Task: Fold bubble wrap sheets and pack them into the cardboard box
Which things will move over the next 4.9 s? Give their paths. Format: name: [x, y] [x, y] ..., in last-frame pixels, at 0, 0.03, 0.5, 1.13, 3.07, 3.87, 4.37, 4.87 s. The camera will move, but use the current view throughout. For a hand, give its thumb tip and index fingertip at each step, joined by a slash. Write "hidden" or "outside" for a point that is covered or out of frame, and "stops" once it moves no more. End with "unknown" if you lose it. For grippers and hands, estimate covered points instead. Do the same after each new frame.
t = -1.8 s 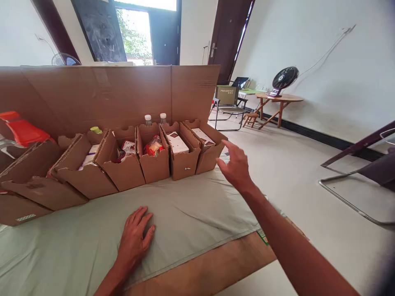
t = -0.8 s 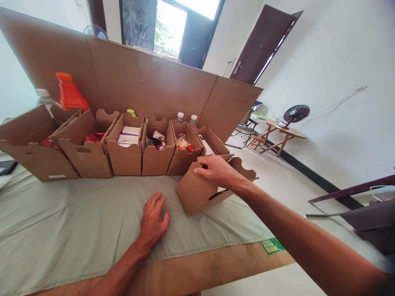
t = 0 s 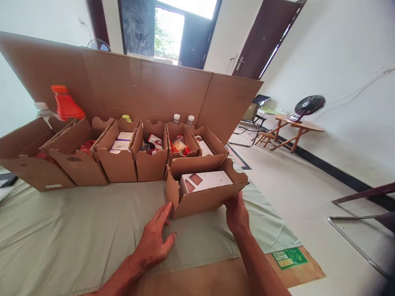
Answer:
cardboard bin holding a white carton: [205, 187] [205, 188] [195, 180] [184, 180] [186, 174] stops
narrow bubble wrap sheet: hidden hidden hidden hidden outside [4, 233] [81, 268] [84, 268]
left hand: [168, 233]/[171, 203] [168, 233]/[172, 203] [162, 221]/[159, 195] [158, 218]/[150, 194] outside [17, 269]/[14, 277] outside outside
right hand: [238, 190]/[225, 185] [238, 191]/[224, 185] [227, 198]/[215, 194] [217, 201]/[206, 193] unknown

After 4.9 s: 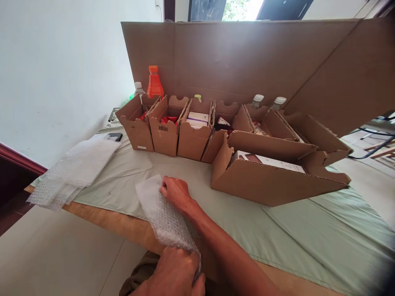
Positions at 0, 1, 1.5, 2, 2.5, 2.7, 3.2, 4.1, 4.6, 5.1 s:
narrow bubble wrap sheet: [165, 215] [180, 227] [179, 215] [178, 211] [176, 209] [177, 207] [177, 214] [179, 215] [178, 227] [207, 247]
left hand: [199, 278]/[193, 276] [171, 235]/[176, 227] [158, 227]/[164, 214] [164, 231]/[168, 214] [168, 241]/[173, 233] [167, 230]/[169, 224] [168, 240]/[173, 232] [170, 212]/[169, 206] [174, 236]/[178, 222] [199, 243]/[197, 237]
right hand: [165, 188]/[165, 187] [211, 288]/[188, 271] [191, 235]/[186, 238] [200, 253]/[192, 237] [194, 237]/[189, 228] [201, 242]/[193, 231] [193, 234]/[183, 228] [191, 231]/[184, 216] [192, 240]/[184, 230] [222, 260]/[214, 246]

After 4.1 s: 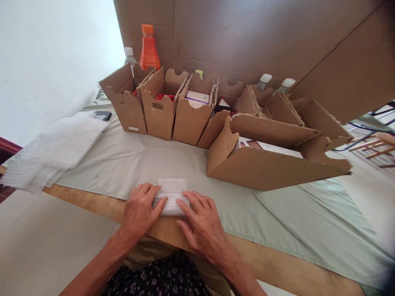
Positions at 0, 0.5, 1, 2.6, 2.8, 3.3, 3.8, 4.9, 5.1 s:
cardboard bin holding a white carton: [268, 155] [268, 155] [268, 155] [268, 155] [268, 155] [279, 165] [281, 184] [373, 233] [392, 243]
narrow bubble wrap sheet: [172, 198] [170, 210] [199, 228] [248, 145] [245, 148] stops
left hand: [163, 196]/[162, 190] [166, 220]/[171, 205] [191, 225]/[189, 219] [233, 165]/[235, 141] [224, 171]/[218, 147] [243, 183]/[236, 157] [230, 202]/[222, 176] [285, 285]/[299, 269] [279, 261]/[284, 224]
right hand: [183, 214]/[176, 199] [185, 222]/[176, 213] [214, 241]/[205, 227] [259, 131]/[254, 139] [377, 156]/[356, 154] [310, 187]/[303, 175] [318, 212]/[309, 196] unknown

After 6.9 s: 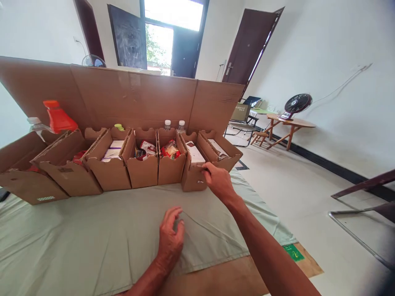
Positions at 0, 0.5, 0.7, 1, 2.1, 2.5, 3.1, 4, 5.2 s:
cardboard bin holding a white carton: [194, 163] [239, 258] [242, 263] [186, 226] [147, 186] stops
wide bubble wrap sheet: hidden hidden hidden hidden outside outside [46, 283] outside [151, 274]
left hand: [180, 221]/[183, 212] [172, 217]/[173, 205] [175, 240]/[182, 223] [139, 235]/[144, 215] outside outside outside outside [117, 262]/[115, 238]
right hand: [205, 171]/[200, 170] outside/[324, 290] unknown

